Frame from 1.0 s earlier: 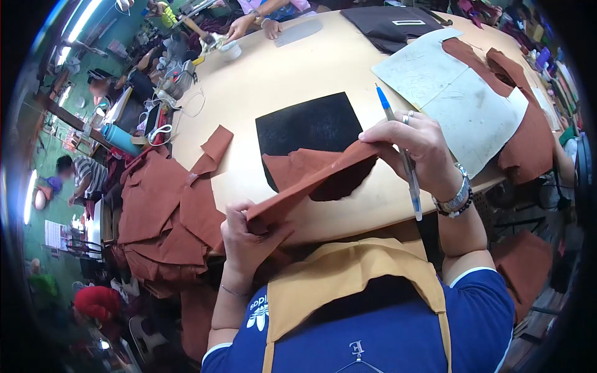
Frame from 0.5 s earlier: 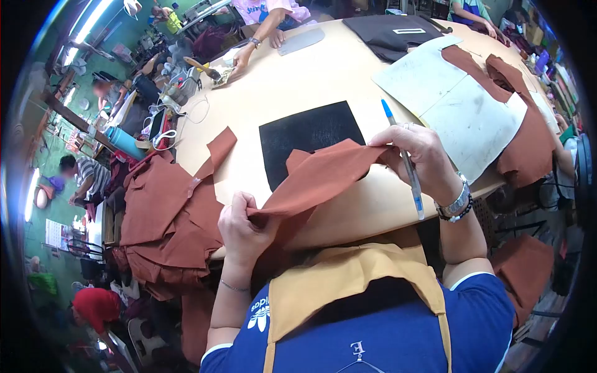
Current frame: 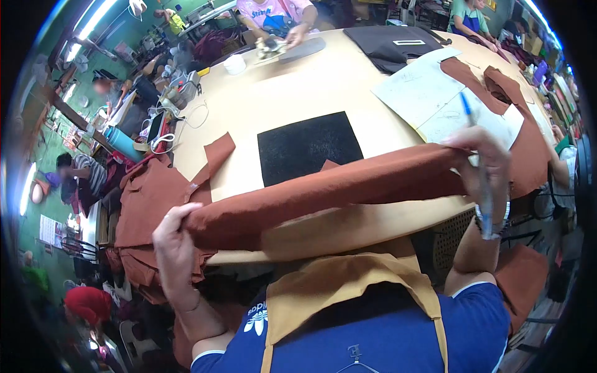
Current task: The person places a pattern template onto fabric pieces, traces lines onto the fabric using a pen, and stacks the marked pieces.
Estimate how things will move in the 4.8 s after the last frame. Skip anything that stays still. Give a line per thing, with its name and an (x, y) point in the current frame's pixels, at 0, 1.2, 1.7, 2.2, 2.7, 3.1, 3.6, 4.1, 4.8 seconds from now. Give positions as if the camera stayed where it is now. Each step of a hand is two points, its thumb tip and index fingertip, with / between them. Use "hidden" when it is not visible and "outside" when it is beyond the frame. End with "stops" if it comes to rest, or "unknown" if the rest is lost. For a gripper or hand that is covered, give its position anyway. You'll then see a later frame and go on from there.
rust-brown fabric piece: (326, 189) (330, 138) (340, 180) stops
white cardboard pattern template: (446, 104) (446, 104) (446, 104) (446, 104) (446, 104) (454, 117) (501, 92) (349, 129) (251, 152)
blue ballpoint pen: (481, 163) (418, 161) (432, 212) (418, 200) (485, 187) (501, 169) (553, 145) (493, 114) (391, 206)
left hand: (189, 225)/(193, 209) (262, 182)/(266, 176) (269, 229)/(270, 227) outside/(330, 361) outside/(314, 363) (293, 239)/(286, 228) (293, 234)/(287, 230) (268, 178)/(293, 167) (140, 167)/(136, 147)
right hand: (450, 150)/(450, 142) (412, 153)/(407, 146) (422, 207)/(423, 200) (401, 205)/(409, 184) (479, 169)/(496, 168) (490, 141)/(490, 136) (540, 91)/(544, 81) (450, 74)/(421, 57) (365, 189)/(364, 191)

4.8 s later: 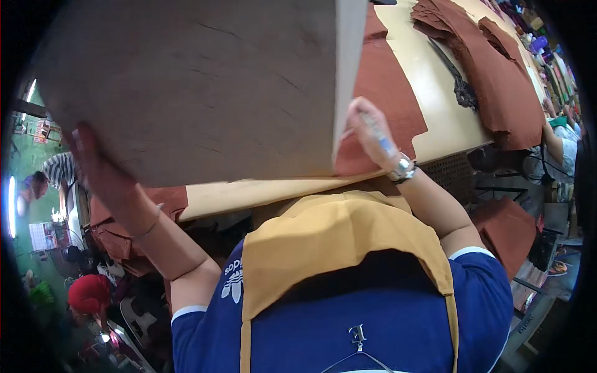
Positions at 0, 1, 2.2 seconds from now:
white cardboard pattern template: (215, 89) (138, 74) (318, 119)
blue ballpoint pen: (379, 138) (383, 66) (425, 117)
left hand: (79, 132)/(77, 112) (51, 201)/(43, 186) (232, 146)/(224, 135)
right hand: (347, 117)/(345, 120) (371, 65)/(381, 55) (407, 114)/(415, 102)

